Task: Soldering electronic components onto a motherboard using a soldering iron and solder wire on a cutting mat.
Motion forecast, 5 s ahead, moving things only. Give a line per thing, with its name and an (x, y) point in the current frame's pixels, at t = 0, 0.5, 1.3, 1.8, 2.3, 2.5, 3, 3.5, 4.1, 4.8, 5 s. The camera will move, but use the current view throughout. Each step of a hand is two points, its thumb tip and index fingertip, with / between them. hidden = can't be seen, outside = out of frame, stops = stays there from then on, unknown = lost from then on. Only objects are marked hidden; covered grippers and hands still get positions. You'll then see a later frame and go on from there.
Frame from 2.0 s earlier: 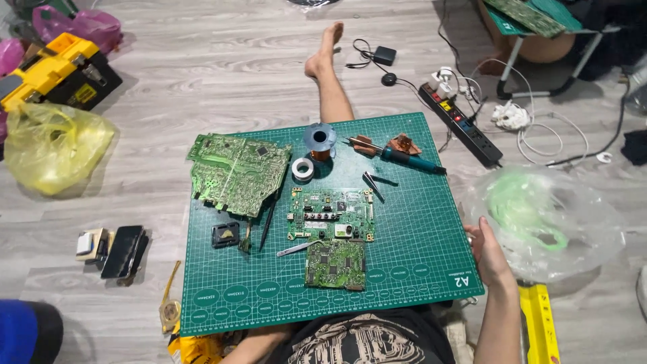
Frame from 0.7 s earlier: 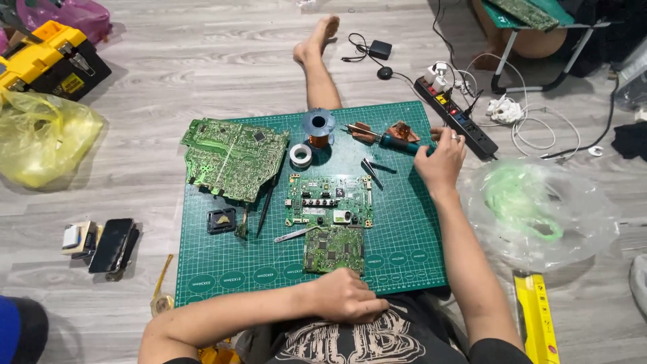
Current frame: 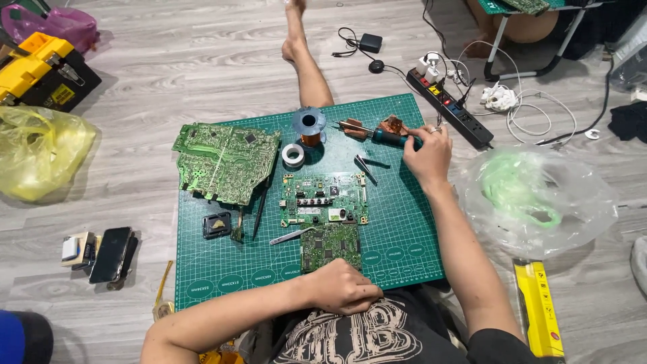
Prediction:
right hand: (410, 138)/(409, 133) (409, 139)/(410, 133) (411, 140)/(411, 137) (413, 144)/(410, 139) (412, 146)/(410, 140) (412, 146)/(410, 140) (412, 147)/(410, 140) (409, 145)/(409, 140) (408, 144)/(408, 139) (404, 149)/(409, 136) (402, 149)/(407, 135)

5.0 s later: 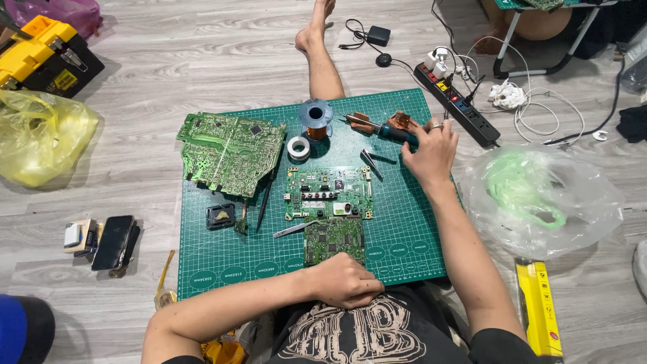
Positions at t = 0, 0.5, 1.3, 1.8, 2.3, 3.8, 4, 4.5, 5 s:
teal soldering iron: (395, 134) (396, 132) (399, 130) (425, 111) (428, 128) (464, 124) (480, 129) stops
right hand: (407, 143)/(413, 129) (409, 144)/(414, 129) (415, 140)/(418, 125) (433, 121)/(439, 113) (447, 118)/(452, 121) (464, 112)/(463, 114) (480, 116)/(478, 116) (472, 117)/(471, 119) (469, 117)/(469, 120)

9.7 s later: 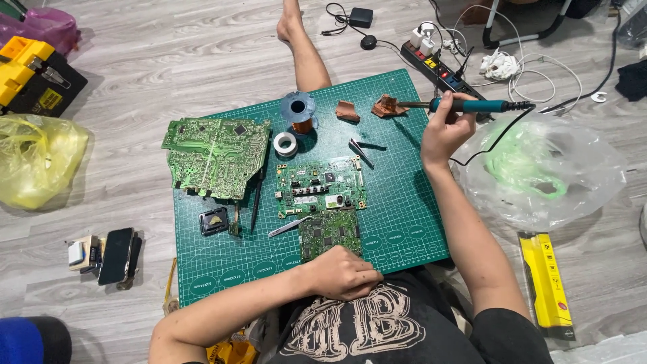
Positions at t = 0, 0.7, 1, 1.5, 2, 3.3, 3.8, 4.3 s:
left hand: (370, 282)/(375, 278) (370, 282)/(375, 278) (370, 283)/(376, 278) (371, 282)/(376, 278) (371, 283)/(377, 278) (372, 283)/(377, 278) (373, 285)/(378, 279) (363, 261)/(365, 260)

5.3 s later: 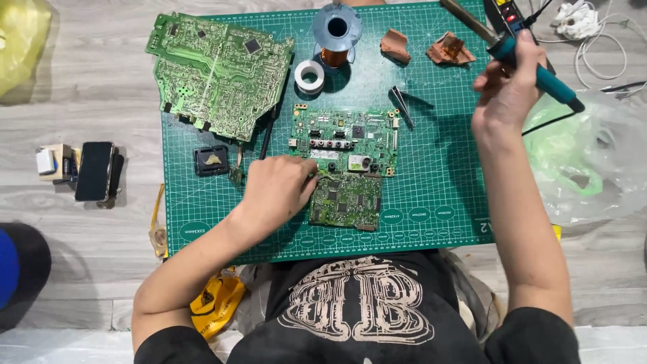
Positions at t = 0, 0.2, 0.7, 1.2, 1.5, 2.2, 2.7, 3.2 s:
teal soldering iron: (514, 58) (500, 63) (493, 74) (497, 75) (493, 76) (490, 69) stops
small dark green circuit board: (346, 200) (346, 200) (344, 199) (346, 197) (353, 196) (278, 136) (242, 67) (246, 74)
left hand: (311, 174)/(306, 172) (327, 181)/(321, 181) (329, 219)/(321, 192) (337, 221)/(329, 215) (343, 225)/(336, 219) (286, 148)/(294, 163) (239, 89)/(246, 104) (251, 105)/(253, 107)
right hand: (532, 40)/(516, 48) (517, 49)/(506, 61) (508, 61)/(504, 72) (512, 58)/(506, 70) (510, 57)/(499, 73) (507, 47)/(499, 61) stops

